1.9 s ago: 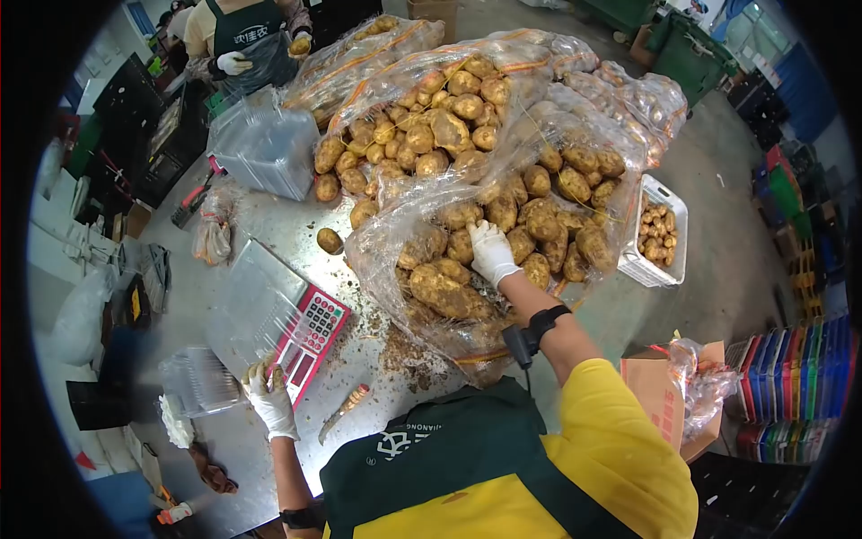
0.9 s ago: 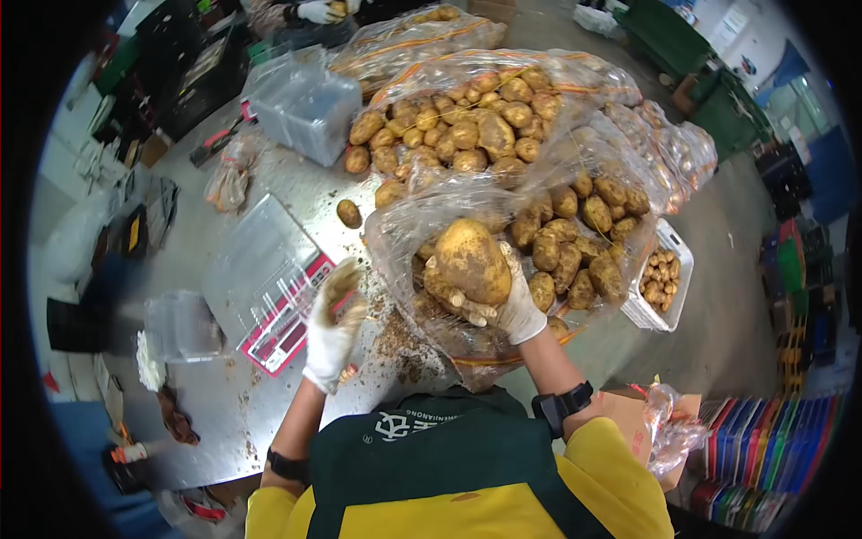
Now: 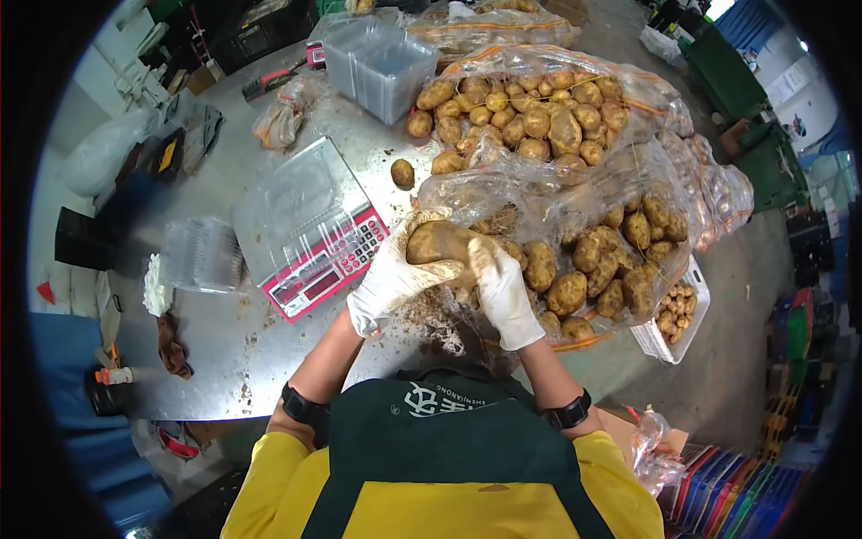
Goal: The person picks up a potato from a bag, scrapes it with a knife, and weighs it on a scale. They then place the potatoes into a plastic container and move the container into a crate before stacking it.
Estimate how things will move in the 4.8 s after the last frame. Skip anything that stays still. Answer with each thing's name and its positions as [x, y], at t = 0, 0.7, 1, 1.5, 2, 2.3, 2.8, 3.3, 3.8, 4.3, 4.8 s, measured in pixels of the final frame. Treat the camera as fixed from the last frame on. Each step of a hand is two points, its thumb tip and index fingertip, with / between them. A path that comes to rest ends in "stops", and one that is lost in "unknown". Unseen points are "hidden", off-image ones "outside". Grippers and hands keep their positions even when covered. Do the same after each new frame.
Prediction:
large oblong potato: [442, 247] [439, 259] [455, 257] [412, 242] [287, 213] [311, 216] [300, 208] [300, 209] [295, 215] stops
small round potato: [586, 117] [586, 117] [586, 117] [586, 117] [586, 117] [586, 117] [586, 117] [582, 114] [592, 145] [450, 221] [451, 246]
left hand: [457, 263]/[442, 222] [404, 247]/[431, 244] [414, 252]/[430, 237] [372, 225]/[403, 223] [294, 234]/[281, 193] [316, 237]/[299, 192] [307, 223]/[291, 182] [312, 221]/[292, 183] [291, 204]/[268, 177] [465, 239]/[444, 197] [438, 223]/[452, 214]
right hand: [468, 248]/[463, 239] [474, 242]/[461, 241] [492, 225]/[470, 235] [469, 250]/[461, 256] [492, 250]/[481, 252] [516, 221]/[507, 222] [612, 151]/[611, 138] [587, 127]/[595, 101] [613, 134]/[591, 123] [437, 246]/[466, 173] [437, 267]/[468, 197]

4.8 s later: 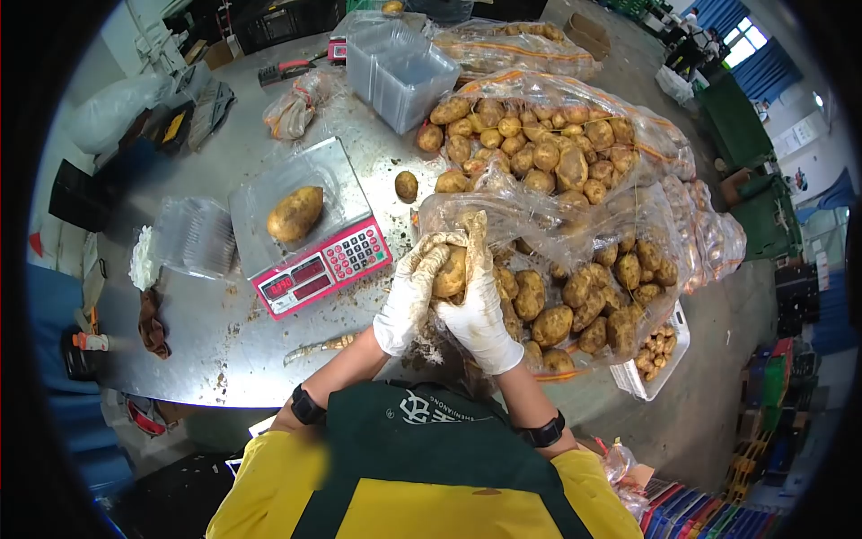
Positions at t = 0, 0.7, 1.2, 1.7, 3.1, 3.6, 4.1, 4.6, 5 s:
small round potato: [450, 272] [320, 296] [287, 291] [336, 285] [392, 289] [393, 298] [395, 284] stops
curved knife: [322, 346] [322, 346] [345, 348] [445, 286] [416, 295] [424, 293] [410, 308] [437, 285] [411, 311]
left hand: [442, 249]/[456, 241] [308, 274]/[322, 269] [282, 297]/[283, 270] [314, 270]/[341, 264] [365, 265]/[389, 259] [370, 268]/[392, 267] [364, 262]/[397, 258] stops
right hand: [434, 292]/[475, 228] [379, 342]/[374, 317] [379, 351]/[375, 342] [444, 317]/[442, 289] [408, 322]/[416, 310] [423, 321]/[429, 307] [407, 328]/[415, 309] [431, 308]/[447, 301] [406, 330]/[417, 309]

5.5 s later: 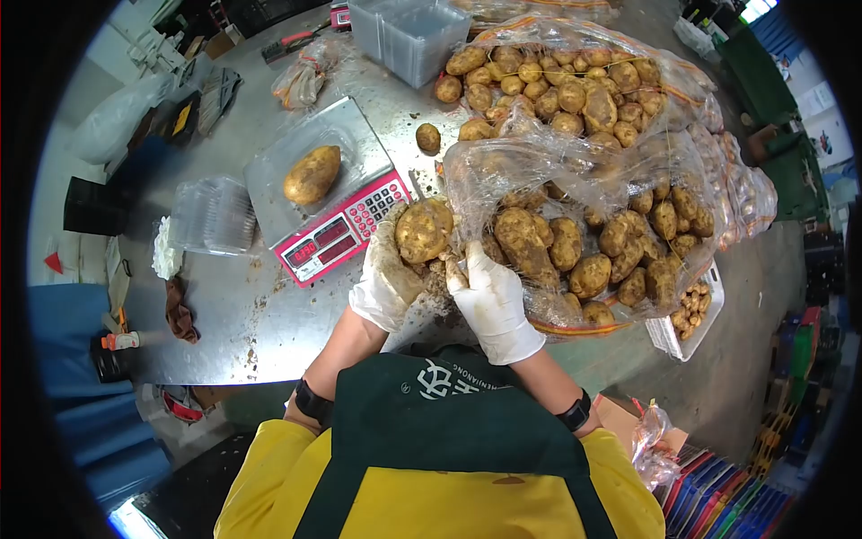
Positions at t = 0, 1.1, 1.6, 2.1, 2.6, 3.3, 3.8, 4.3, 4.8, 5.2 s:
large oblong potato: [312, 174] [312, 174] [312, 174] [312, 174] [312, 174] [312, 174] [312, 174] [290, 210] [254, 400] [325, 468]
small round potato: [424, 230] [442, 232] [422, 233] [372, 188] [340, 178] [340, 178] [340, 178] [300, 246] [266, 428] [341, 476]
curved knife: [455, 245] [475, 207] [451, 232] [467, 238] [465, 255] [381, 162] [367, 141] [313, 234] [357, 251] [325, 276]
clear plastic clamshell container: [311, 164] [311, 164] [311, 164] [311, 164] [314, 166] [322, 181] [326, 181] [311, 223] [273, 407] [337, 469]
left hand: [396, 209]/[427, 205] [460, 273]/[433, 198] [440, 260]/[417, 197] [378, 210]/[390, 165] [253, 157]/[251, 134] [284, 202]/[256, 190] [293, 228]/[288, 227] [258, 254]/[274, 239] [244, 429]/[244, 416] [322, 480]/[321, 482]
right hand: [447, 276]/[457, 258] [469, 235]/[459, 236] [448, 266]/[459, 233] [466, 264]/[477, 221] [466, 261]/[472, 241] [385, 174]/[387, 174] [362, 169]/[362, 174] [311, 270]/[311, 255] [353, 266]/[356, 264] [341, 299]/[342, 297]

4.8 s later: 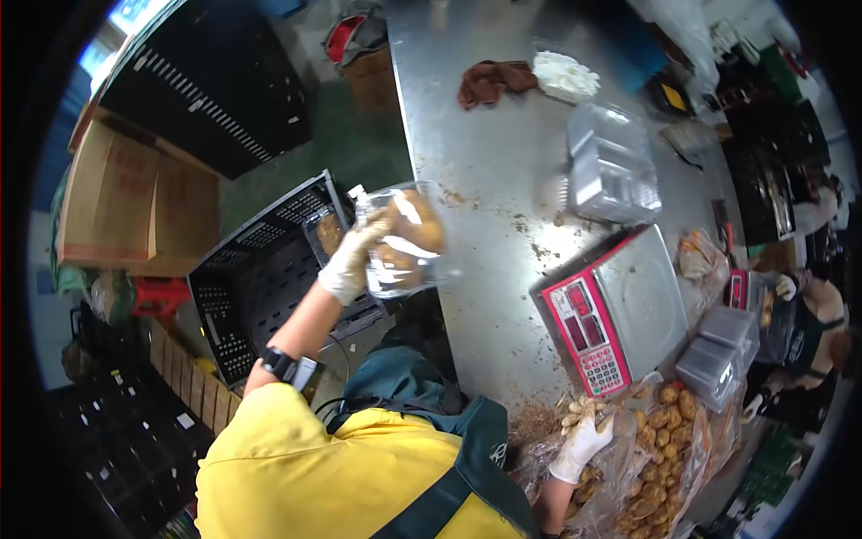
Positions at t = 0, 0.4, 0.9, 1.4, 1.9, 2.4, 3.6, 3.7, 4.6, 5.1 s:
large oblong potato: [418, 222] [295, 252] hidden hidden hidden hidden hidden hidden hidden hidden
small round potato: [393, 259] [290, 278] hidden hidden hidden hidden hidden hidden hidden hidden
curved knife: [605, 408] [585, 372] [565, 390] [567, 437] [554, 527] outside [565, 528] outside [605, 534] [604, 534]
clear plastic clamshell container: [403, 240] [293, 264] [302, 249] hidden hidden hidden hidden hidden hidden hidden
clear plastic clamshell container: hidden hidden hidden [648, 186] [626, 185] [689, 222] [670, 367] stops
large muddy potato: [551, 498] [551, 498] [551, 498] [551, 498] [551, 498] [551, 498] [551, 498] [553, 509] [600, 495] [594, 485]
left hand: [390, 224]/[400, 213] [281, 252]/[274, 244] [301, 243]/[296, 234] [600, 190]/[617, 175] [609, 189]/[606, 184] [664, 224]/[667, 222] [621, 369]/[632, 367] [620, 365]/[629, 362] [588, 519]/[619, 498] [623, 478]/[622, 476]
right hand: [591, 400]/[592, 402] [561, 383]/[562, 383] [530, 372]/[534, 370] [547, 431]/[558, 423] [546, 519]/[546, 518] outside [565, 515]/[556, 516] [566, 530]/[557, 527] [607, 523]/[613, 518] [604, 525]/[605, 517]

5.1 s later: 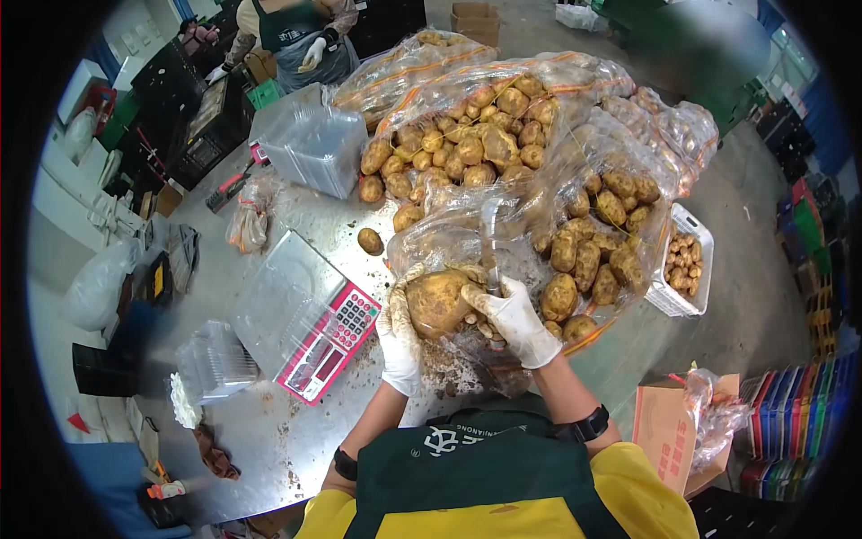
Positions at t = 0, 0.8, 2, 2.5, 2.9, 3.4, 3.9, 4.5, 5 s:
curved knife: [490, 263] [474, 281] [497, 268] [483, 264] [442, 284] [445, 292] [452, 290] stops
large muddy potato: [439, 302] [438, 302] [440, 283] [424, 282] [412, 285] [413, 290] [423, 283] [420, 286] [416, 285]
left hand: [398, 295]/[409, 280] [425, 297]/[419, 279] [453, 313]/[417, 254] [387, 282]/[401, 266] [391, 288]/[388, 265] [406, 298]/[389, 265] [447, 312]/[406, 255] [443, 314]/[402, 260] [437, 312]/[399, 259]
right hand: [466, 288]/[461, 281] [454, 308]/[456, 274] [452, 324]/[465, 250] [452, 296]/[465, 259] [447, 315]/[463, 261] [452, 318]/[462, 273] [454, 315]/[464, 266] [468, 297]/[468, 265] [472, 299]/[471, 252]

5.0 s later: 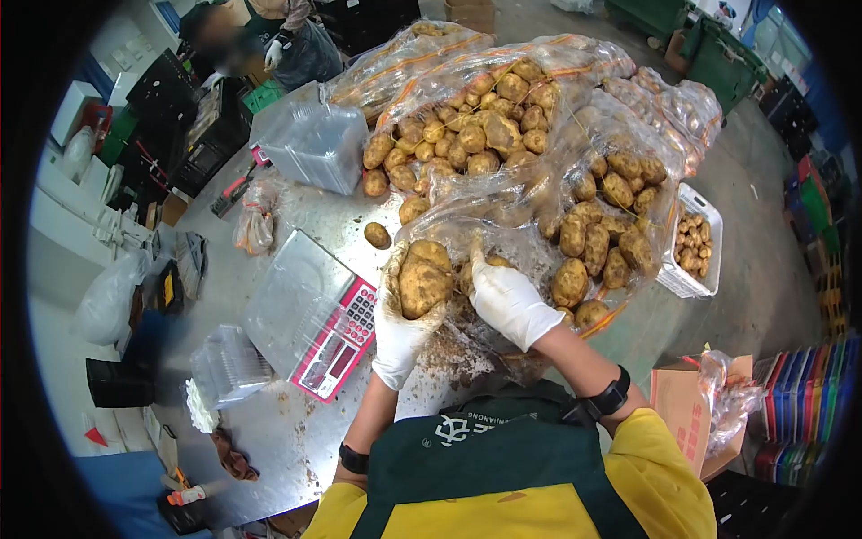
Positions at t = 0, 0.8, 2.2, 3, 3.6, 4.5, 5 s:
curved knife: [466, 276] [444, 307] [405, 322] [438, 299] [452, 296] [502, 273] [488, 272]
large muddy potato: [424, 278] [416, 268] [399, 283] [403, 268] [409, 278] [294, 318] [265, 337]
left hand: [447, 304]/[406, 252] [382, 276]/[394, 254] [360, 286]/[400, 268] [391, 275]/[408, 257] [402, 283]/[416, 268] [327, 320]/[276, 308] [300, 294]/[266, 275]
right hand: [481, 289]/[477, 242] [466, 302]/[470, 249] [446, 329]/[437, 288] [418, 305]/[429, 263] [431, 309]/[436, 273] [482, 286]/[475, 271] [473, 297]/[466, 289]

